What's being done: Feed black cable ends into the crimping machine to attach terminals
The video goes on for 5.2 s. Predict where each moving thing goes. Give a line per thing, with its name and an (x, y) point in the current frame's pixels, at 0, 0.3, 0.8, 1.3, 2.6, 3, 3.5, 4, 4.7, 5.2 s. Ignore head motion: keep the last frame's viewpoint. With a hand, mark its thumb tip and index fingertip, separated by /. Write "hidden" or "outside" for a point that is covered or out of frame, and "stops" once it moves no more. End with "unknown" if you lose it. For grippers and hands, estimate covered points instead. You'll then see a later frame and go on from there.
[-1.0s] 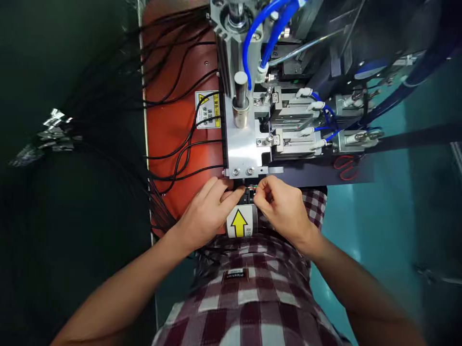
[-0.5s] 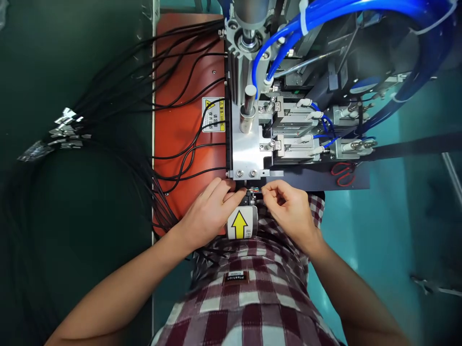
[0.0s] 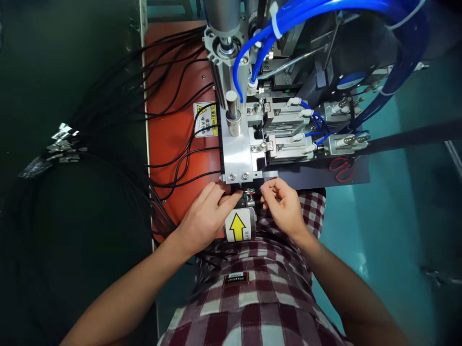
black cable: hidden hidden hidden hidden hidden (162, 220) (197, 224) (245, 230) (247, 216) (248, 220)
left hand: (230, 202)/(241, 192) (230, 202)/(241, 193) (230, 199)/(242, 193) (233, 204)/(246, 194) (206, 190)/(210, 169) (168, 237)/(180, 236) (169, 223)/(180, 219) (247, 236)/(258, 219) (254, 222)/(260, 202) (255, 220)/(252, 212)
right hand: (261, 186)/(263, 193) (253, 187)/(253, 194) (254, 186)/(252, 193) (257, 182)/(253, 195) (278, 191)/(273, 197) (297, 201)/(293, 208) (263, 231)/(262, 213) (258, 231)/(260, 226) (257, 214)/(258, 213) (251, 220)/(254, 225)

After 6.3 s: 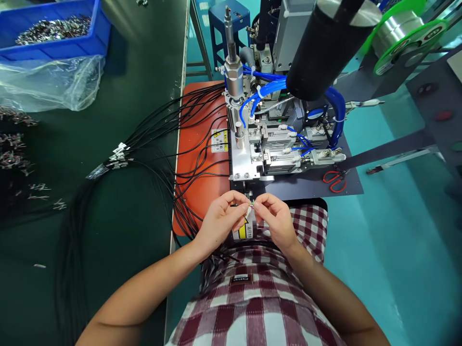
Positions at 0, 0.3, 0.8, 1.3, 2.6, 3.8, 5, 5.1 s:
black cable: (248, 209) (249, 208) (250, 208) (249, 207) (250, 202) (248, 194) stops
left hand: (251, 203)/(249, 205) (252, 205)/(249, 207) (251, 206)/(248, 211) (251, 205)/(247, 208) (247, 207)/(252, 207) (236, 200)/(246, 194) (239, 200)/(245, 194) (240, 201)/(244, 194)
right hand: (253, 203)/(256, 208) (254, 204)/(255, 210) (255, 203)/(256, 208) (254, 205)/(256, 208) (252, 200)/(255, 207) (253, 191)/(255, 197) stops

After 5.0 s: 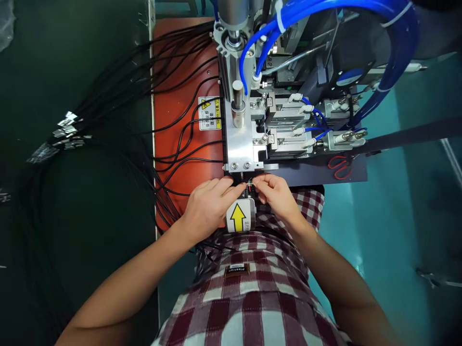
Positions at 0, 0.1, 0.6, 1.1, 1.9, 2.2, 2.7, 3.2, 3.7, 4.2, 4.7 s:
black cable: (247, 185) (247, 185) (247, 184) (246, 185) (247, 185) (247, 184) (250, 185) (251, 185) (227, 190) (227, 190) hidden
left hand: (237, 193)/(243, 184) (237, 193)/(242, 185) (236, 193)/(243, 185) (232, 191)/(241, 185) (230, 190)/(242, 185) (232, 191)/(243, 185) (235, 194)/(249, 185) (234, 194)/(248, 183) (214, 203)/(225, 186) (215, 205)/(215, 182) (198, 182)/(213, 167)
right hand: (253, 179)/(254, 186) (255, 177)/(255, 183) (255, 180)/(255, 184) (250, 190)/(251, 194) (253, 179)/(254, 188) (254, 178)/(255, 186) (254, 177)/(254, 187) (253, 178)/(254, 184) (254, 178)/(257, 188) (270, 176)/(260, 182) (279, 191)/(274, 195)

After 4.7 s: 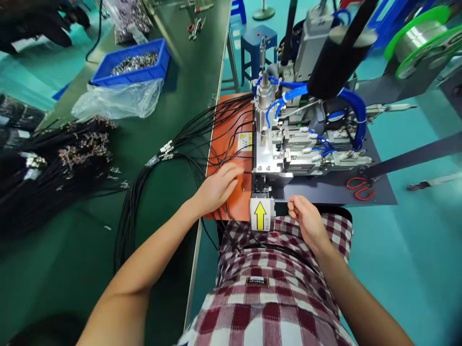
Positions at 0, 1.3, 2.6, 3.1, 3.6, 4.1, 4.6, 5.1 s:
black cable: (225, 183) (262, 197) stops
left hand: (234, 180)/(244, 171) (250, 198)/(256, 197) (267, 200)/(264, 204) (267, 198)/(259, 201) (269, 196)/(268, 195) (264, 197)/(264, 197) (268, 194)/(264, 198) (266, 192)/(261, 198)
right hand: (294, 195)/(290, 200) (286, 198)/(280, 199) (280, 188)/(278, 190) (272, 190)/(274, 194) (271, 197)/(270, 202) (266, 202)/(266, 206) (269, 199)/(269, 207) (271, 194)/(270, 199)

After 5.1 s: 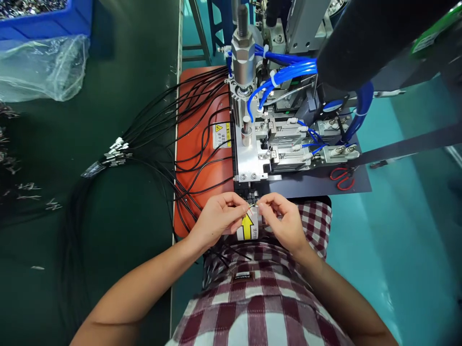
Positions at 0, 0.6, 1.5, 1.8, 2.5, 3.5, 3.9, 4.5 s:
black cable: (250, 207) (250, 206) (252, 213) (250, 211) (249, 209) (251, 208) (251, 195) (253, 194)
left hand: (253, 205)/(247, 211) (256, 204)/(248, 211) (256, 215)/(250, 217) (254, 209)/(249, 212) (253, 207)/(249, 212) (254, 207)/(251, 211) (243, 197)/(250, 196) (244, 199)/(251, 195)
right hand: (259, 204)/(258, 209) (254, 203)/(256, 209) (255, 207)/(257, 214) (252, 214)/(253, 219) (254, 206)/(256, 212) (256, 206)/(257, 212) (260, 192)/(261, 198) (259, 190)/(262, 195)

